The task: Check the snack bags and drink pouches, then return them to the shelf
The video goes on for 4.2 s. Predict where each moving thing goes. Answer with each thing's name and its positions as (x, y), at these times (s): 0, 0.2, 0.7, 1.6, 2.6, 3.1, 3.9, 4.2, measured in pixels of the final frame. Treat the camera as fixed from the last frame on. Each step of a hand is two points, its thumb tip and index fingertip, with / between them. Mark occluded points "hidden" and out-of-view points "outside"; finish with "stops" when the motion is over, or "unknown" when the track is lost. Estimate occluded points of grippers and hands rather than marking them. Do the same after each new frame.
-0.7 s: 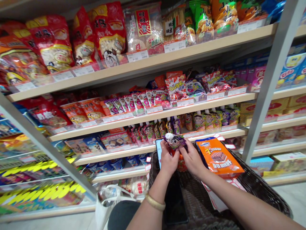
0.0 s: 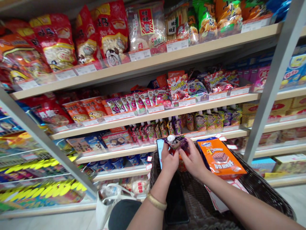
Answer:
purple drink pouch with white cap: (176, 143) (176, 142) (176, 145) (178, 144) (185, 126) (185, 125) hidden hidden
left hand: (178, 148)/(174, 139) (178, 147)/(173, 140) (181, 148)/(174, 141) (179, 147)/(176, 141) (182, 129)/(181, 133) (183, 128)/(186, 131) (189, 126)/(191, 122) (189, 126)/(189, 121)
right hand: (180, 149)/(180, 137) (181, 149)/(181, 135) (182, 155)/(181, 146) (183, 147)/(179, 136) (189, 124)/(186, 122) (185, 132)/(185, 129) (190, 123)/(188, 115) (188, 123)/(187, 116)

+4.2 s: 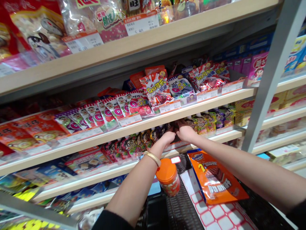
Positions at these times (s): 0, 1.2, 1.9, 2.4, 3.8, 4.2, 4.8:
yellow drink pouch with cartoon face: hidden (177, 140) (154, 159) (161, 158) (158, 154) (160, 153) (164, 152)
left hand: (178, 133)/(178, 127) (176, 144)/(168, 128) (160, 158)/(154, 150) (167, 169)/(159, 148) (166, 172)/(154, 155) (169, 171)/(156, 152) (170, 171)/(157, 150)
right hand: (177, 130)/(175, 121) (189, 164)/(181, 136) (161, 167)/(159, 153) (166, 166)/(164, 154) (167, 166)/(165, 154) (169, 164)/(166, 152) (170, 164)/(167, 152)

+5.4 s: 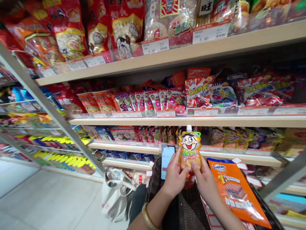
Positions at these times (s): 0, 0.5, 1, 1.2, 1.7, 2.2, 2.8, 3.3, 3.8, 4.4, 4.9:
yellow drink pouch with cartoon face: (190, 149) (193, 151) (195, 150) (193, 150) (186, 150) (174, 148) (177, 149) (178, 149) (180, 149) (188, 155) (187, 161)
left hand: (190, 167)/(182, 147) (190, 169)/(185, 150) (191, 166)/(186, 154) (187, 163)/(187, 152) (179, 160)/(180, 146) (165, 151)/(176, 149) (167, 153)/(178, 153) unknown
right hand: (192, 161)/(193, 151) (192, 161)/(195, 150) (193, 165)/(196, 151) (190, 166)/(195, 151) (184, 176)/(185, 157) (180, 181)/(176, 165) (181, 180)/(180, 162) (182, 180)/(180, 162) (183, 178)/(184, 161) (194, 171)/(191, 157) (196, 172)/(199, 159)

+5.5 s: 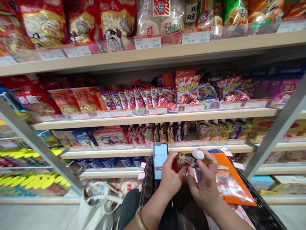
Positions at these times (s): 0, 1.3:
yellow drink pouch with cartoon face: (190, 160) (188, 131)
left hand: (190, 165)/(185, 155) (181, 133)/(186, 136)
right hand: (192, 167)/(199, 162) (195, 129)/(188, 127)

